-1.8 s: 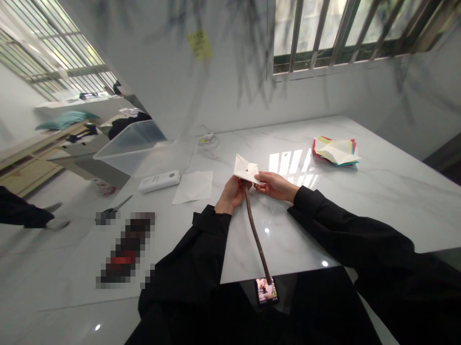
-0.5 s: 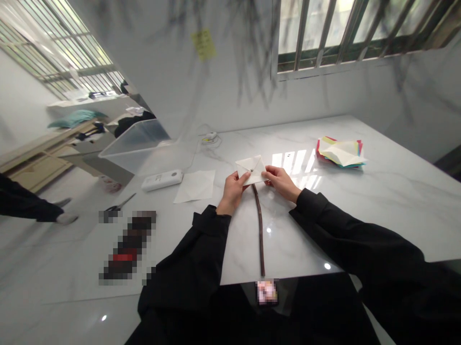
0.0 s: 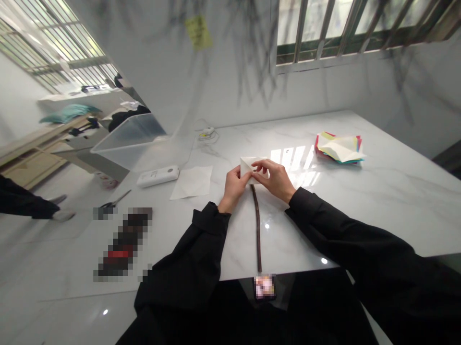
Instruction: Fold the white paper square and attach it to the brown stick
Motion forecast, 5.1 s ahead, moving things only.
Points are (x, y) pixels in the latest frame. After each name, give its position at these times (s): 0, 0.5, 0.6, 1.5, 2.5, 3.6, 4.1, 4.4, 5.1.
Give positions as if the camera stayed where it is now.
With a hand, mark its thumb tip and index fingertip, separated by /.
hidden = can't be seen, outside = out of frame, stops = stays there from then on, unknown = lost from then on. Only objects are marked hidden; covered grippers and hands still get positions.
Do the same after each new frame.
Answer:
white paper square: (250, 168) (251, 171) (250, 170) (245, 161) (251, 164) (249, 165) (248, 165) (251, 166) (175, 150)
left hand: (254, 172)/(253, 169) (253, 173)/(251, 170) (248, 171)/(246, 169) (244, 170)/(239, 162) (239, 164)/(237, 170) (236, 165)/(231, 165) (227, 160)/(231, 171) unknown
right hand: (253, 173)/(252, 168) (255, 173)/(255, 175) (259, 169)/(258, 170) (265, 161)/(265, 150) (263, 162)/(262, 164) (261, 168)/(259, 155) (261, 161)/(268, 174) (264, 158)/(263, 171) (262, 161)/(254, 170)

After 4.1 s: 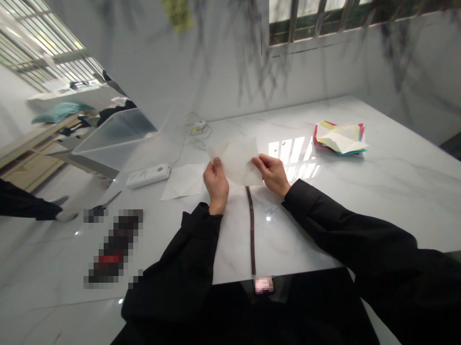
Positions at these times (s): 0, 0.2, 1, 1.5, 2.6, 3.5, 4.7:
white paper square: (238, 162) (241, 163) (153, 149) (185, 180) (183, 179) (179, 183) (179, 183)
white paper square: (342, 137) (342, 137) (342, 137) (342, 137) (342, 137) (342, 137) (339, 122)
right hand: (253, 157)/(262, 171) (257, 153)/(257, 167) (254, 157)/(247, 166) (249, 164)/(245, 171) (245, 171)/(244, 177) (260, 155)/(259, 160) (342, 121)/(339, 120)

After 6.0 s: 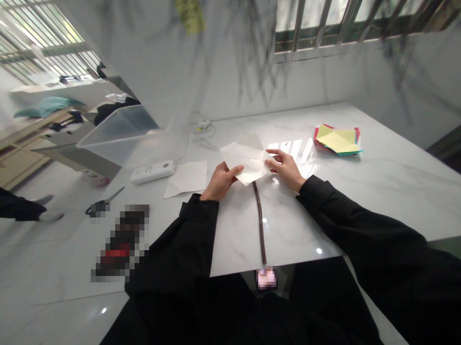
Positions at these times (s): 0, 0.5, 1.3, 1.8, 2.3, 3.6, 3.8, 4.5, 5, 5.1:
white paper square: (246, 159) (247, 154) (252, 164) (247, 162) (252, 169) (265, 160) (263, 156) (254, 158) stops
left hand: (243, 163)/(243, 159) (242, 162)/(241, 150) (246, 165)/(242, 159) (246, 166)/(244, 163) (249, 169)/(246, 166) (254, 181)/(254, 157) (259, 174)/(256, 175) (254, 168)/(248, 162) (255, 168)/(253, 169) (256, 168)/(253, 169)
right hand: (265, 161)/(265, 152) (264, 162)/(266, 154) (263, 157)/(264, 169) (277, 144)/(264, 164) (261, 160)/(258, 170) (264, 158)/(261, 162) (261, 162)/(258, 167) (259, 163)/(260, 173) (257, 167)/(259, 175) (256, 170)/(256, 175)

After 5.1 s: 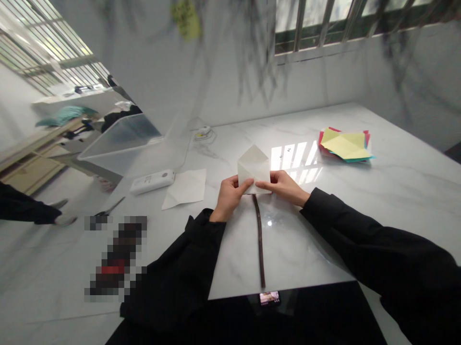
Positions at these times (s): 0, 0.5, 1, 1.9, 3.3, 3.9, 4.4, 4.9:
white paper square: (254, 172) (255, 189) (253, 185) (254, 179) (252, 185) (244, 181) (247, 179) (250, 181)
left hand: (256, 179)/(254, 179) (254, 182)/(251, 175) (256, 181)/(243, 163) (256, 183)/(246, 170) (254, 181)/(252, 178) (245, 177)/(244, 173) (248, 177)/(246, 171) (251, 178)/(247, 171)
right hand: (256, 182)/(257, 186) (257, 196)/(260, 197) (255, 189)/(257, 193) (263, 167)/(264, 175) (257, 182)/(255, 182) (277, 156)/(279, 156) (284, 156)/(284, 157) (280, 157)/(282, 156)

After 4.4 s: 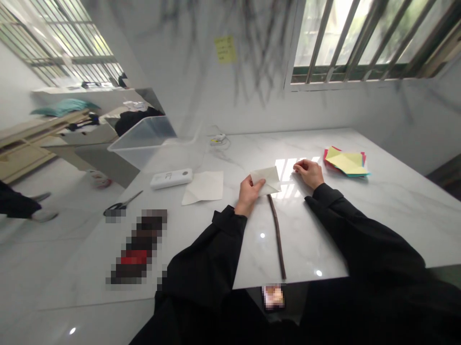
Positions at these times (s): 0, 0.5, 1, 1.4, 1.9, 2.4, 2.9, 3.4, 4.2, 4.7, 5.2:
white paper square: (265, 181) (267, 183) (268, 183) (268, 183) (269, 184) (269, 182) (272, 181) (274, 181) (276, 182) (285, 175) (292, 178)
brown stick: (277, 230) (277, 230) (277, 230) (277, 230) (277, 230) (277, 230) (277, 230) (277, 230) (277, 230) (277, 230) (267, 220)
left hand: (267, 179)/(263, 175) (270, 181)/(264, 175) (270, 180)/(264, 176) (272, 180)/(267, 177) (273, 181)/(269, 178) (273, 180)/(269, 178) (276, 180)/(271, 177) (277, 180)/(271, 181) (280, 181)/(273, 175) (267, 178)/(262, 175) (266, 179)/(263, 169)
right hand: (295, 165)/(295, 167) (294, 165)/(294, 165) (281, 177)/(280, 178) (272, 184)/(271, 184) (272, 184)/(271, 185) (273, 183)/(272, 184) (274, 181)/(274, 184) (275, 180)/(275, 168) (278, 184)/(273, 179) (288, 177)/(282, 174) (294, 179)/(285, 178)

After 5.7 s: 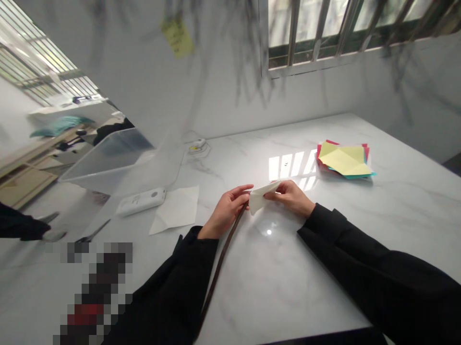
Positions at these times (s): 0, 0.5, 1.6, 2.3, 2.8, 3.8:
brown stick: (222, 257) (221, 244) (226, 242) (225, 246) (226, 252) (234, 290)
left hand: (251, 196)/(253, 187) (250, 197)/(255, 189) (254, 213)/(259, 197) (252, 212)/(259, 198) (255, 215)/(261, 201) (257, 231)/(258, 215)

